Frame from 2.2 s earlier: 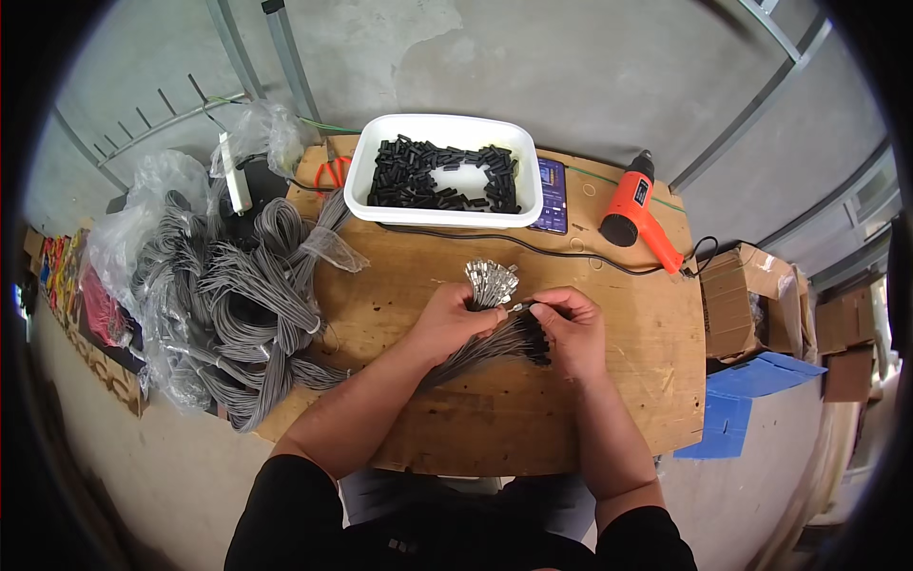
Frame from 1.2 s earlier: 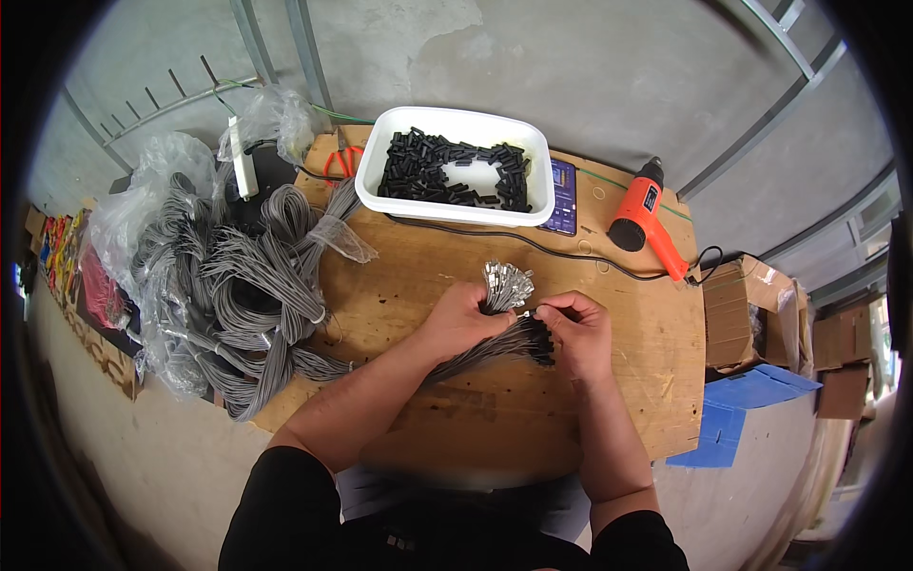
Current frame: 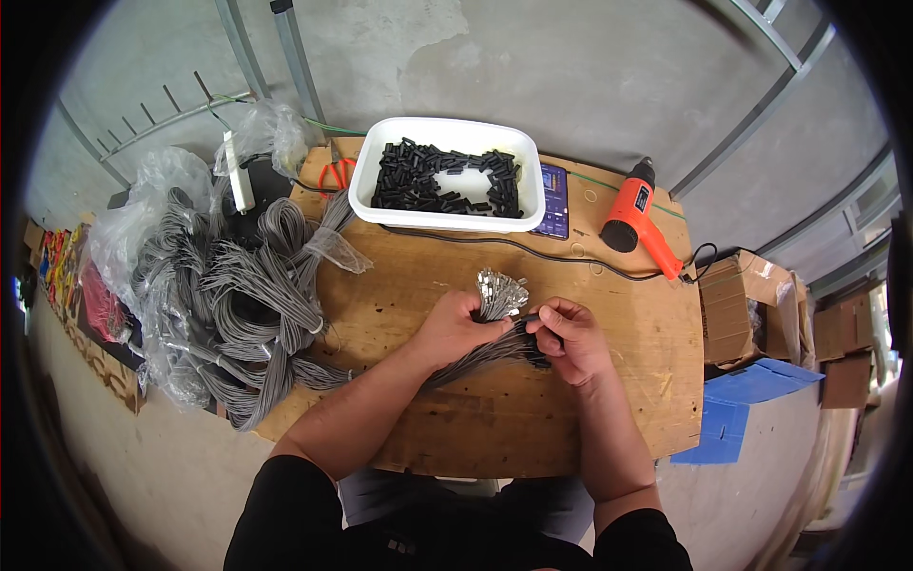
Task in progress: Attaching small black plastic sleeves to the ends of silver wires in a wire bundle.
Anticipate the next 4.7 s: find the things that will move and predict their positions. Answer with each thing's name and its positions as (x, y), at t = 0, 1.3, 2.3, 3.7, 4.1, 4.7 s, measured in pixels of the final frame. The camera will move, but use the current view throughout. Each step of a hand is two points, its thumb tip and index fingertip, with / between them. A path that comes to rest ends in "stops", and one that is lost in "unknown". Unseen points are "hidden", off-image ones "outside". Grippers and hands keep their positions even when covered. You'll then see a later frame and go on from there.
right hand: (547, 308)/(538, 310) (552, 301)/(547, 298) (529, 313)/(527, 313) (566, 292)/(549, 284) (565, 294)/(556, 281) (541, 308)/(532, 298)

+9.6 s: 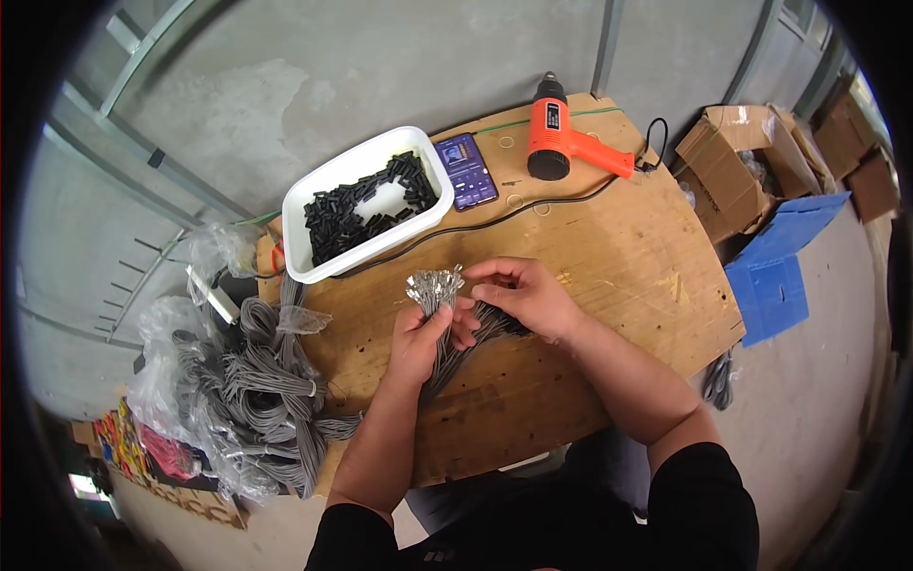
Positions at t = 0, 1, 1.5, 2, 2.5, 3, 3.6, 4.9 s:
right hand: (480, 292)/(470, 277) (471, 305)/(469, 289) (479, 288)/(474, 280) (478, 287)/(477, 284) (484, 289)/(476, 278) (479, 291)/(484, 283) (531, 231)/(523, 233) (509, 255)/(492, 252)

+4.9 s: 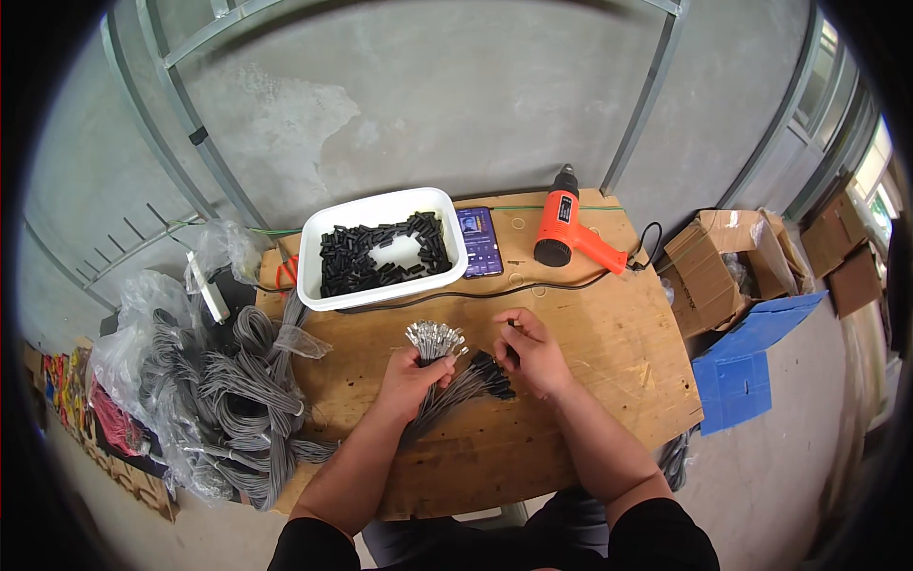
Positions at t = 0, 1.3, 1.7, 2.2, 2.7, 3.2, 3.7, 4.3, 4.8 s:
small black plastic sleeve: (511, 323) (482, 349) (482, 352) (478, 356) (482, 355) (481, 359) hidden hidden hidden
right hand: (506, 326)/(492, 321) (489, 348)/(481, 338) (490, 347)/(484, 343) (486, 351)/(482, 349) (493, 343)/(489, 345) (490, 346)/(485, 350) (497, 338)/(495, 340) (493, 345)/(495, 338) (487, 351)/(486, 349)

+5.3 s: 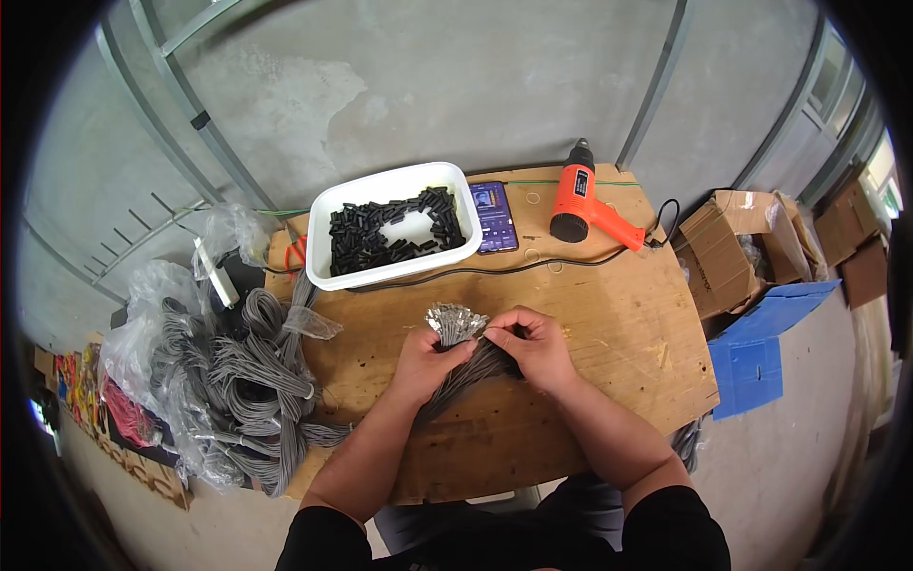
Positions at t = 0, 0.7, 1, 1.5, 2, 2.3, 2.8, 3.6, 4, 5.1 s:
small black plastic sleeve: hidden hidden hidden (505, 317) (491, 326) (491, 325) (493, 327) (495, 329) (498, 332) (489, 340)
right hand: (493, 331)/(492, 328) (494, 334)/(493, 334) (493, 332)/(491, 329) (510, 312)/(501, 304) (502, 328)/(496, 320) (503, 326)/(497, 318) (504, 324)/(498, 318) (504, 322)/(500, 321) (512, 317)/(504, 323) (504, 325)/(498, 331)

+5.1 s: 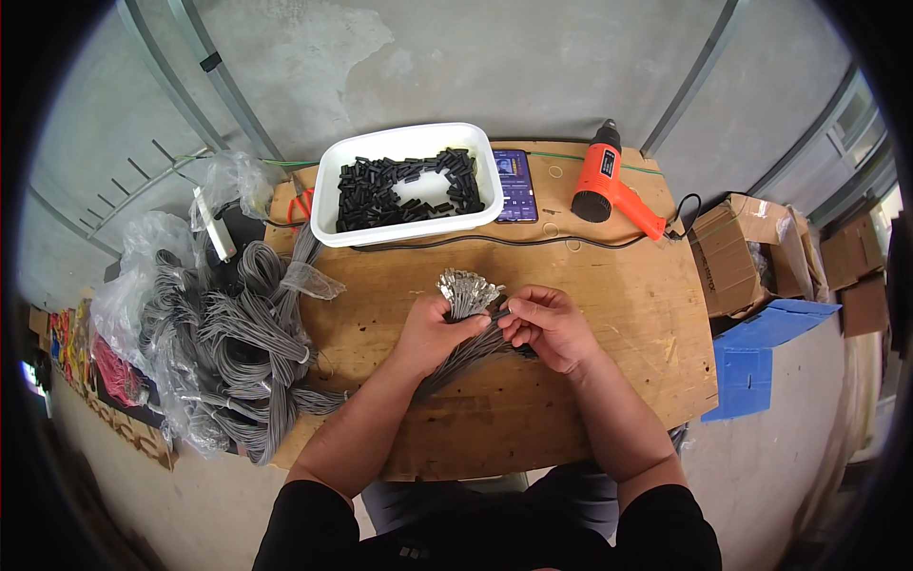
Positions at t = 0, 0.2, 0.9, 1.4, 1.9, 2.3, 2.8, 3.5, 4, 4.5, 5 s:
gray wire bundle with silver terminals: (465, 304) (466, 306) (470, 288) (474, 290) (472, 288) (472, 285) (479, 286) (469, 289) (473, 287) (466, 286) (464, 284)
left hand: (485, 320)/(486, 312) (485, 319)/(487, 309) (487, 303)/(487, 297) (488, 303)/(487, 296) (485, 304)/(486, 295) (495, 300)/(497, 289) (490, 304)/(491, 296) (490, 305)/(491, 296) (492, 302)/(492, 296) (481, 297)/(481, 297) (487, 293)/(490, 290)
right hand: (518, 299)/(511, 305) (532, 285)/(527, 294) (477, 518)/(423, 517) outside outside outside unknown

